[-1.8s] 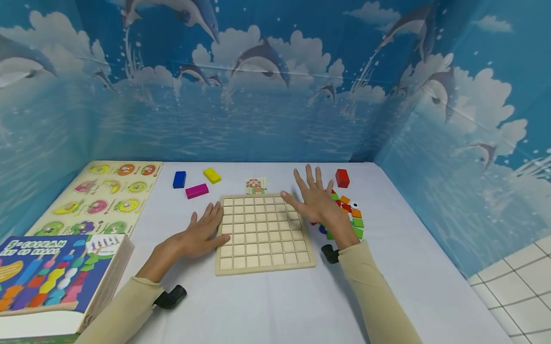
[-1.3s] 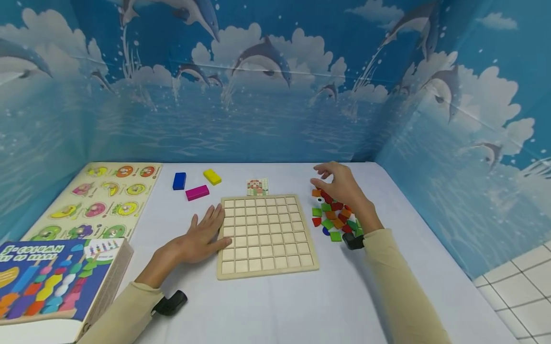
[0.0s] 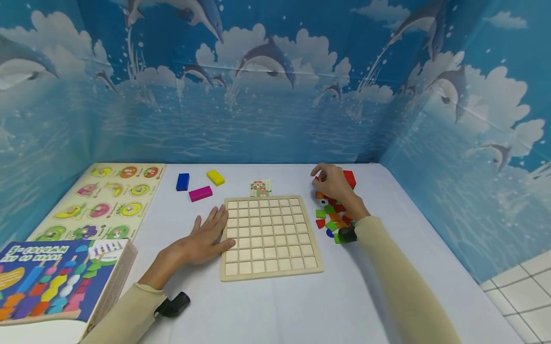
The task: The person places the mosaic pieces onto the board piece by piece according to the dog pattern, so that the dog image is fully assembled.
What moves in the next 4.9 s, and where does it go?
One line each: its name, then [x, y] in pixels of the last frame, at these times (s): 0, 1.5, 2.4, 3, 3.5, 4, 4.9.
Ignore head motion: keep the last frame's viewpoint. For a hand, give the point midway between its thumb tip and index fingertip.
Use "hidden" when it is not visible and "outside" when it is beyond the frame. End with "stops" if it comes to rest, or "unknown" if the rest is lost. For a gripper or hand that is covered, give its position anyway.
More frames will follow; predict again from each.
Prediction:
red quarter-circle mosaic piece: [318, 179] [242, 203] stops
right hand: [321, 179] [249, 199] [248, 203] [255, 196] [302, 190] [327, 191] [328, 196]

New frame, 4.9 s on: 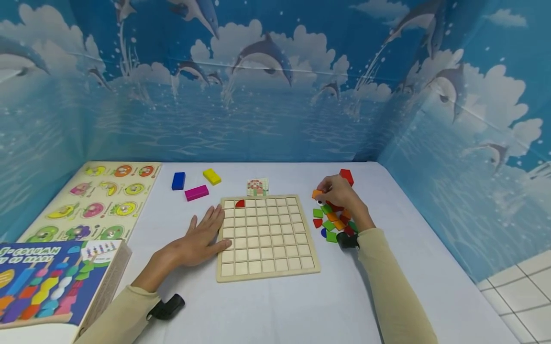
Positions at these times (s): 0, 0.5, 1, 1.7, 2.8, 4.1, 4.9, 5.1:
orange square mosaic piece: [317, 194] [313, 194] [284, 197] [252, 202] stops
red quarter-circle mosaic piece: [331, 194] [331, 194] [331, 194] [331, 194] [331, 194] [324, 189] [320, 192] [318, 191]
right hand: [325, 195] [323, 190] [294, 193] [261, 198] [266, 195] [329, 191] stops

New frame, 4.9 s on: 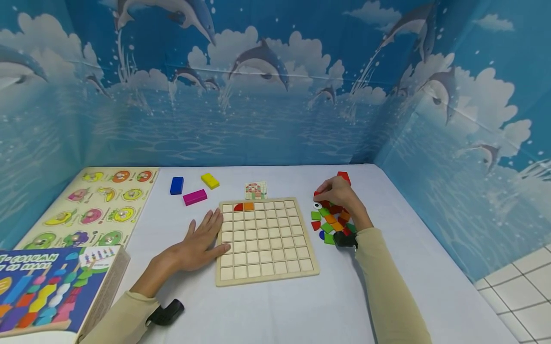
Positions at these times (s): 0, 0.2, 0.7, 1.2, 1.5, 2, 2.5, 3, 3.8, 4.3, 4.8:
red quarter-circle mosaic piece: [318, 194] [316, 193] [309, 196] [291, 199] [270, 201] [259, 203] stops
right hand: [325, 196] [324, 195] [317, 197] [301, 195] [282, 199] [270, 202] [268, 206] [283, 195] [325, 193] [331, 197] [332, 192]

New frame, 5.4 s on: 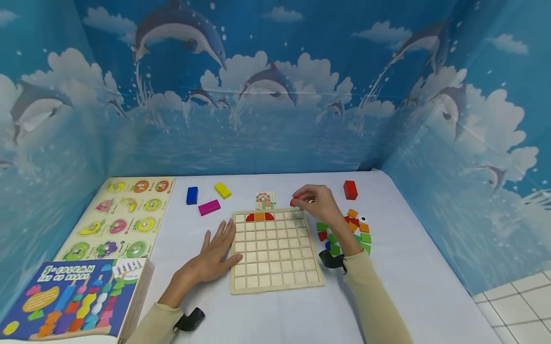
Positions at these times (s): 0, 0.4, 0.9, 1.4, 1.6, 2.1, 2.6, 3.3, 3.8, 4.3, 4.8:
red quarter-circle mosaic piece: [294, 203] [253, 223] [241, 229] stops
round white eye piece: [323, 216] [323, 216] [323, 216] [323, 216] [323, 216] [323, 216] [323, 216] [323, 216] [321, 217] [316, 216] [262, 229]
right hand: [302, 202] [264, 221] [248, 223] [248, 224] [248, 224] [258, 219] [318, 213] [331, 217] [331, 219] [324, 215] [273, 227]

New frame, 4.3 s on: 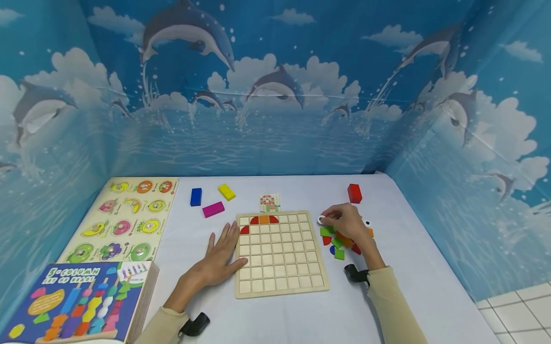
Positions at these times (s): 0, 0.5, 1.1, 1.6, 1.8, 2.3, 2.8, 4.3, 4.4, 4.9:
round white eye piece: [321, 220] [268, 233] [255, 228] stops
right hand: [329, 218] [278, 230] [264, 226] [263, 227] [263, 227] [275, 225] [324, 218] [337, 215] stops

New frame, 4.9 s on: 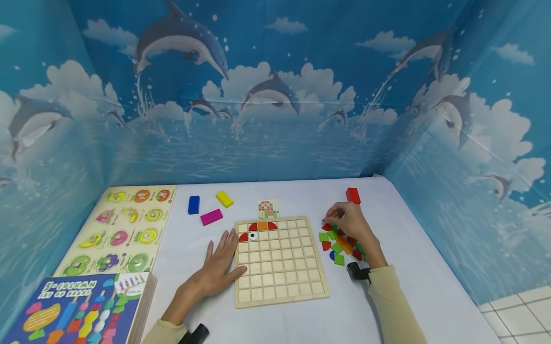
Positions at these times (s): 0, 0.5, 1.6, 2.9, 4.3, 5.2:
red triangle mosaic piece: [325, 221] [307, 223] [263, 236] stops
round white eye piece: [366, 227] [366, 227] [366, 227] hidden [367, 225] [310, 229]
right hand: [334, 219] [316, 221] [271, 234] [324, 221] [373, 228] [318, 226]

